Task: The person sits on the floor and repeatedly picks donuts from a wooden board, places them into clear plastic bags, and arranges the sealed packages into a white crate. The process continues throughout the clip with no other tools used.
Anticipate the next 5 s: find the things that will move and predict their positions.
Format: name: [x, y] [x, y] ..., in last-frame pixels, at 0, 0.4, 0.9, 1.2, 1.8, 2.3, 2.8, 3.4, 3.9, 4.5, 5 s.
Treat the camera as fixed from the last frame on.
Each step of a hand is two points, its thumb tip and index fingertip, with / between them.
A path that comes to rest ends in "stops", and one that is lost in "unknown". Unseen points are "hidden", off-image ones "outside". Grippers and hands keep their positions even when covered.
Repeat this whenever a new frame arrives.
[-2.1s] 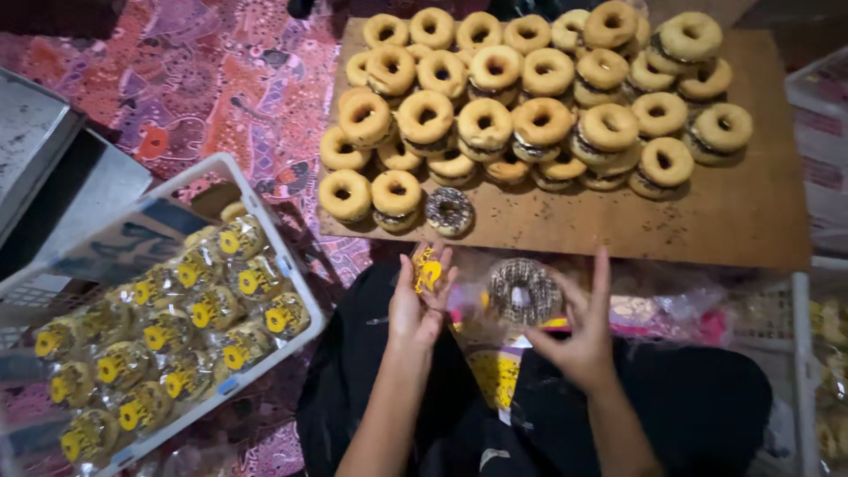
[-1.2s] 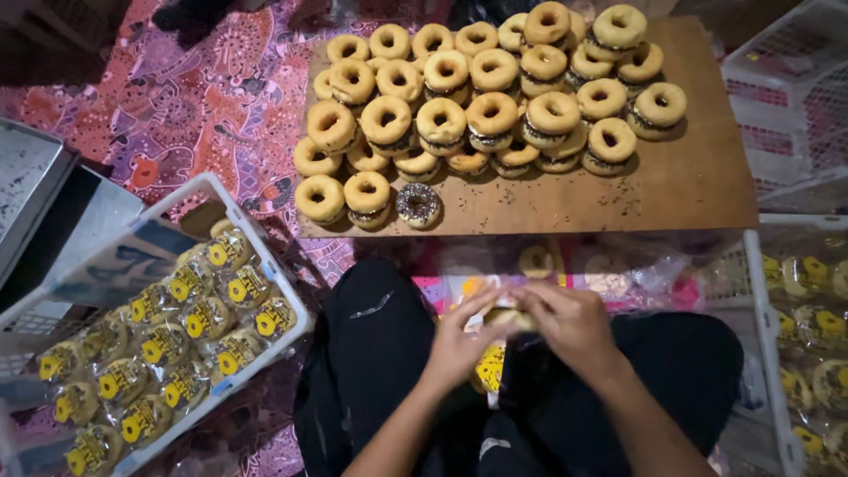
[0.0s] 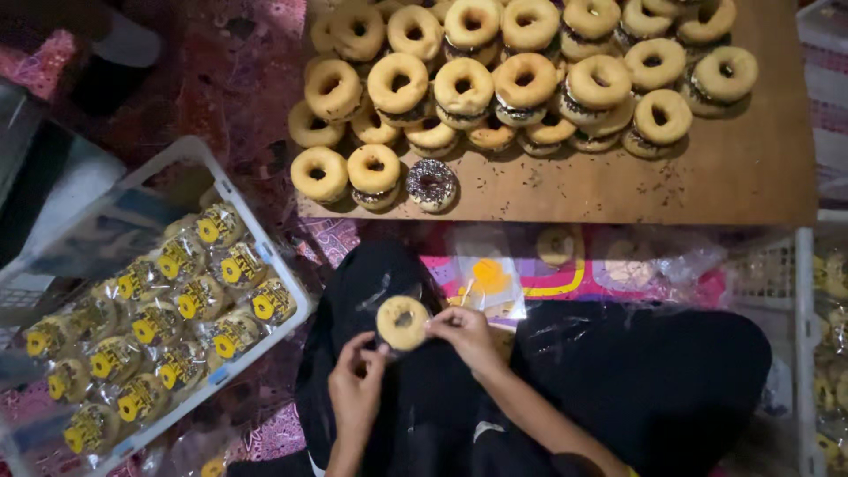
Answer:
donut in printed clear bag: [556, 245] hidden hidden hidden hidden hidden hidden hidden hidden hidden outside
chocolate sprinkle donut: [403, 322] [559, 237] [569, 242] [569, 242] [569, 242] [569, 242] [569, 242] [569, 242] hidden hidden outside
clear bag with yellow logo: [403, 325] [559, 237] [569, 242] [569, 242] [569, 242] [569, 242] [569, 242] [569, 242] hidden hidden outside
chocolate sprinkle donut: [432, 184] [432, 184] [432, 184] [432, 184] [480, 262] [522, 299] [540, 421] [473, 345] [537, 278] [541, 352] outside
clear bag with yellow logo: hidden hidden hidden [403, 266] [454, 249] [519, 307] [550, 417] [473, 345] [537, 278] [543, 355] outside
left hand: [383, 342]/[378, 333] [463, 274]/[459, 261] [470, 272]/[461, 242] [361, 239]/[388, 229] [409, 239]/[443, 224] [505, 288]/[514, 275] [555, 415]/[570, 420] [442, 343]/[446, 336] [525, 300]/[511, 282] [535, 336]/[544, 332] [673, 415]/outside
right hand: [430, 323]/[432, 320] [558, 244]/[579, 248] [470, 248]/[478, 242] [427, 314]/[422, 299] [473, 301]/[540, 225] [550, 295]/[545, 284] [677, 315]/[676, 278] [506, 322]/[496, 320] [557, 284]/[563, 272] [639, 385]/[629, 335] outside

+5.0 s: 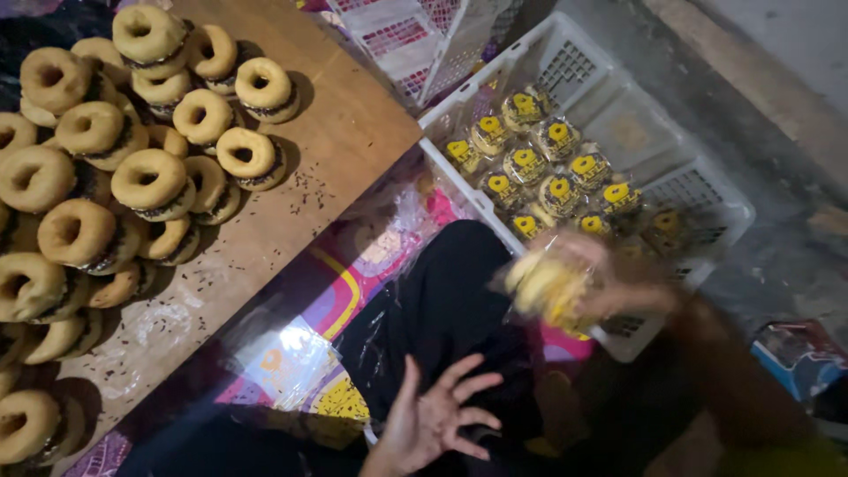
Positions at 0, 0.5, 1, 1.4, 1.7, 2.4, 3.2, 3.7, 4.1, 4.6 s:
chocolate sprinkle donut: [530, 273] [583, 267] [578, 267] hidden hidden hidden hidden hidden hidden hidden
clear bag with yellow logo: [530, 273] [583, 267] [578, 267] hidden hidden hidden hidden hidden hidden hidden
chocolate sprinkle donut: [13, 422] [13, 422] [13, 422] [13, 422] [13, 422] [13, 422] [214, 446] [255, 404] [249, 443] hidden
clear bag with yellow logo: hidden hidden hidden hidden hidden outside outside [195, 424] [212, 461] hidden
left hand: [410, 356]/[482, 358] [387, 377]/[420, 366] [338, 392]/[363, 377] [231, 412]/[243, 420] [265, 387]/[230, 371] outside outside/[8, 471] [195, 417]/[199, 386] [189, 451]/[208, 422] outside
right hand: [572, 312]/[536, 251] [578, 281]/[581, 247] [651, 220]/[656, 210] [466, 228]/[464, 215] [232, 368]/[230, 357] [34, 464]/outside [189, 449]/[160, 447] [230, 410]/[219, 349] [212, 418]/[189, 415] [350, 444]/[323, 438]

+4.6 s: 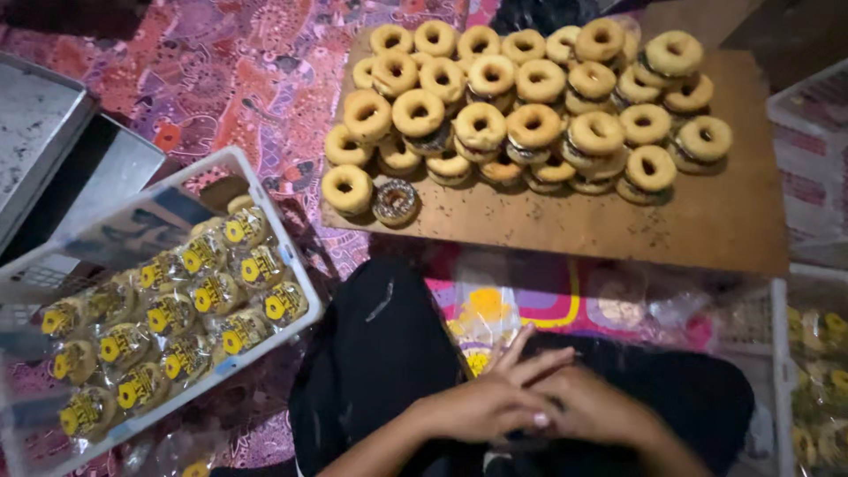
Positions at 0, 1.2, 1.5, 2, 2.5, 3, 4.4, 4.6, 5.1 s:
chocolate sprinkle donut: [395, 203] [395, 203] [395, 203] [395, 203] [477, 299] [501, 296] [458, 363] [402, 328] [490, 331]
clear bag with yellow logo: hidden hidden hidden [333, 272] [426, 272] [487, 282] [457, 365] [401, 331] [490, 331]
left hand: [537, 422]/[551, 415] [467, 309]/[454, 280] [467, 308]/[460, 280] [305, 258]/[327, 246] [403, 266]/[427, 253] [491, 288]/[506, 279] [427, 343]/[434, 342] [379, 343]/[377, 338] [443, 370]/[430, 333]
right hand: [542, 424]/[528, 398] [496, 281]/[500, 277] [462, 282]/[462, 271] [366, 238]/[393, 188] [478, 339]/[543, 254] [497, 328]/[562, 271] [484, 322]/[465, 326] [442, 330]/[439, 329] [518, 318]/[521, 306]

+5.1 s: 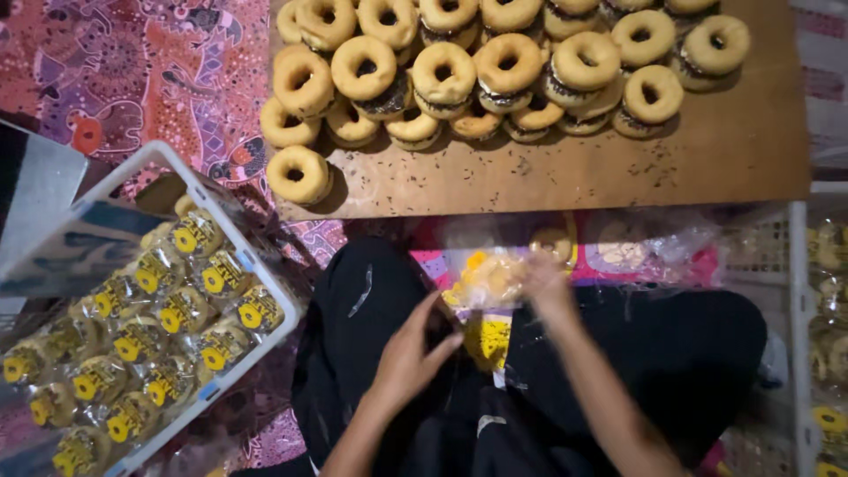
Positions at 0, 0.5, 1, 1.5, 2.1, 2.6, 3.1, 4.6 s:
chocolate sprinkle donut: [551, 245] hidden hidden hidden hidden hidden hidden [705, 441]
clear bag with yellow logo: [551, 245] hidden hidden hidden hidden hidden hidden [705, 441]
chocolate sprinkle donut: [496, 280] [569, 235] [569, 235] [569, 235] [569, 235] [569, 235] [569, 235] [668, 411]
clear bag with yellow logo: [496, 280] [569, 235] [569, 235] [569, 235] [569, 235] [569, 235] [569, 235] [668, 411]
chocolate sprinkle donut: [297, 175] [297, 175] [297, 175] [436, 233] [503, 265] [568, 380] [543, 388] [690, 398]
clear bag with yellow logo: hidden hidden [330, 257] [348, 247] [502, 264] [565, 384] [547, 394] [711, 404]
left hand: [448, 338]/[430, 299] [469, 260]/[461, 228] [295, 255]/[317, 242] [300, 233]/[328, 214] [510, 262]/[517, 246] [552, 353]/[558, 351] [541, 394]/[576, 368] [635, 359]/[681, 409]
right hand: [525, 270]/[528, 255] [458, 233]/[457, 199] [366, 291]/[357, 275] [451, 229]/[434, 213] [537, 319]/[574, 253] [579, 356]/[575, 337] [540, 408]/[535, 376] [719, 475]/[742, 390]

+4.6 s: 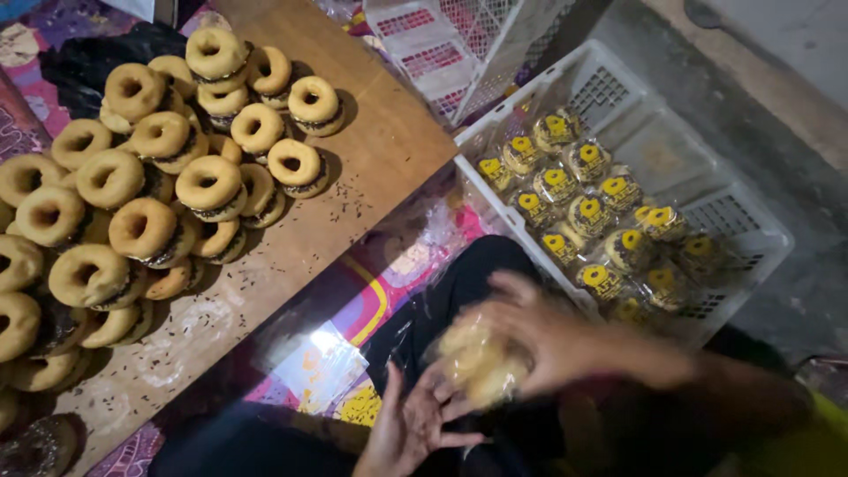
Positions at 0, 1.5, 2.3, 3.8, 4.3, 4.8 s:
chocolate sprinkle donut: [208, 183] [208, 183] [208, 183] [304, 392] [273, 454] outside
clear bag with yellow logo: hidden hidden [267, 388] [277, 422] outside outside
left hand: [392, 370]/[458, 364] [254, 411]/[249, 397] [269, 376]/[226, 379] [302, 399]/[236, 394] outside outside
right hand: [512, 386]/[469, 320] [526, 194]/[530, 173] [262, 379]/[251, 359] [297, 368]/[289, 358] [363, 343]/[333, 300] [241, 468]/outside

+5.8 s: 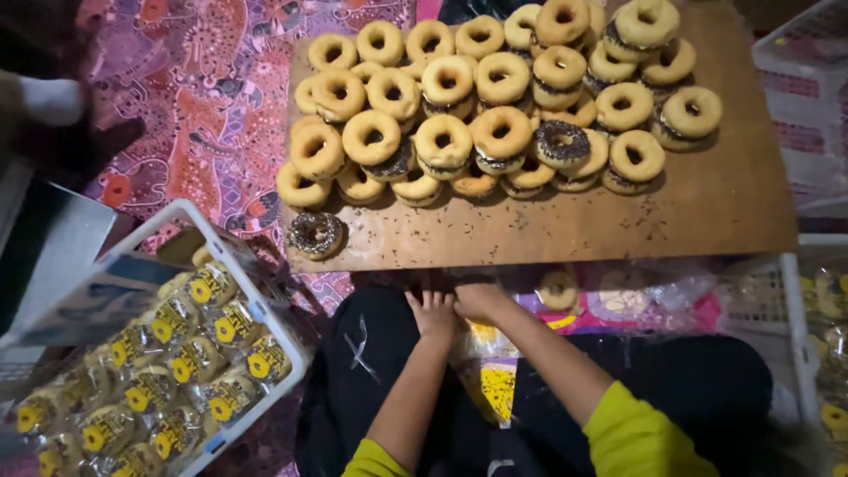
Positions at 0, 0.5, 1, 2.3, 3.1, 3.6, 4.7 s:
chocolate sprinkle donut: [562, 143] [562, 143] [548, 320] hidden [431, 381] [568, 297] [568, 297]
clear bag with yellow logo: hidden [454, 326] [469, 306] hidden [432, 381] [568, 297] [568, 297]
chocolate sprinkle donut: [636, 155] [636, 155] [636, 155] [636, 155] [636, 155] [636, 155] [611, 279]
left hand: [463, 328]/[449, 291] [405, 299]/[433, 292] [427, 280]/[456, 276] outside [416, 408]/[409, 386] [475, 332]/[461, 291] [465, 273]/[492, 270]
right hand: [454, 299]/[450, 282] [494, 333]/[488, 320] [550, 347]/[638, 271] [578, 462]/[558, 402] [453, 385]/[454, 362] [477, 309]/[474, 293] [644, 279]/[620, 259]

